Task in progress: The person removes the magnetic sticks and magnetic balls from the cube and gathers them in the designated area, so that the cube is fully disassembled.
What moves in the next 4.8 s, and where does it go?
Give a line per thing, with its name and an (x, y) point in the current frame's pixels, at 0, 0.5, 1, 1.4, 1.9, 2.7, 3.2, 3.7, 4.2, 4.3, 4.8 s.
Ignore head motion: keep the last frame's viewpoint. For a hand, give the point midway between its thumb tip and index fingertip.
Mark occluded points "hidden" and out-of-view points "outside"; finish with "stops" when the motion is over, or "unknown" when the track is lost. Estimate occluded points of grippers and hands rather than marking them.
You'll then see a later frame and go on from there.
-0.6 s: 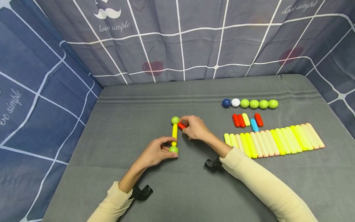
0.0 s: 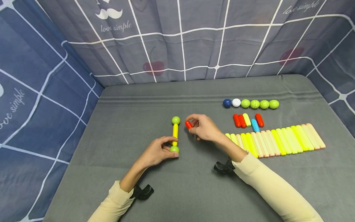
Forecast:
short red magnetic stick: (189, 125) (220, 121) (233, 118) (231, 121) stops
long yellow magnetic stick: (175, 134) (175, 134) (175, 134) (175, 134) (174, 134) (179, 137) (180, 137) (183, 142) stops
green magnetic ball: (174, 150) (174, 150) (175, 150) (175, 150) (174, 150) (194, 145) (194, 143) (200, 144) (200, 144) (201, 144) (205, 142)
green magnetic ball: (176, 121) (176, 121) (176, 121) (176, 121) (174, 120) (165, 130) (166, 132) (167, 139) stops
left hand: (177, 150) (177, 148) (177, 148) (178, 148) (177, 149) (181, 145) (170, 135) (170, 141) stops
right hand: (186, 127) (218, 122) (232, 118) (233, 118) (234, 117) (207, 141) (190, 144) (195, 145) (195, 145) (195, 145) (201, 143)

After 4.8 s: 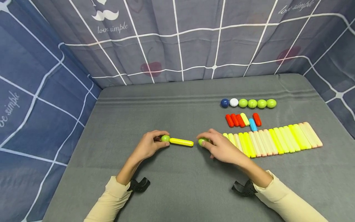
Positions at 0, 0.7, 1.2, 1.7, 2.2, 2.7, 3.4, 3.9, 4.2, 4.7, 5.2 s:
long yellow magnetic stick: (182, 142) (182, 142) (182, 142) (182, 141) (182, 142) (184, 143) (182, 143) (184, 149) (195, 145) (202, 151) (216, 146)
green magnetic ball: (202, 142) (272, 100) (284, 100) (281, 104) stops
right hand: (199, 143) (274, 97) (287, 97) (283, 101) (281, 98) (221, 129) (183, 144) (185, 148) (194, 145) (199, 147) (213, 142)

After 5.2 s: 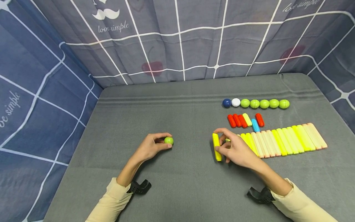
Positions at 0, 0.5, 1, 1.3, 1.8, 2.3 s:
long yellow magnetic stick: (217, 147) (223, 145) stops
green magnetic ball: (169, 141) (169, 141) (169, 141) (169, 141) (197, 118) (219, 103)
left hand: (170, 143) (170, 143) (170, 143) (170, 143) (197, 118) (218, 100)
right hand: (214, 142) (221, 141) (222, 144) stops

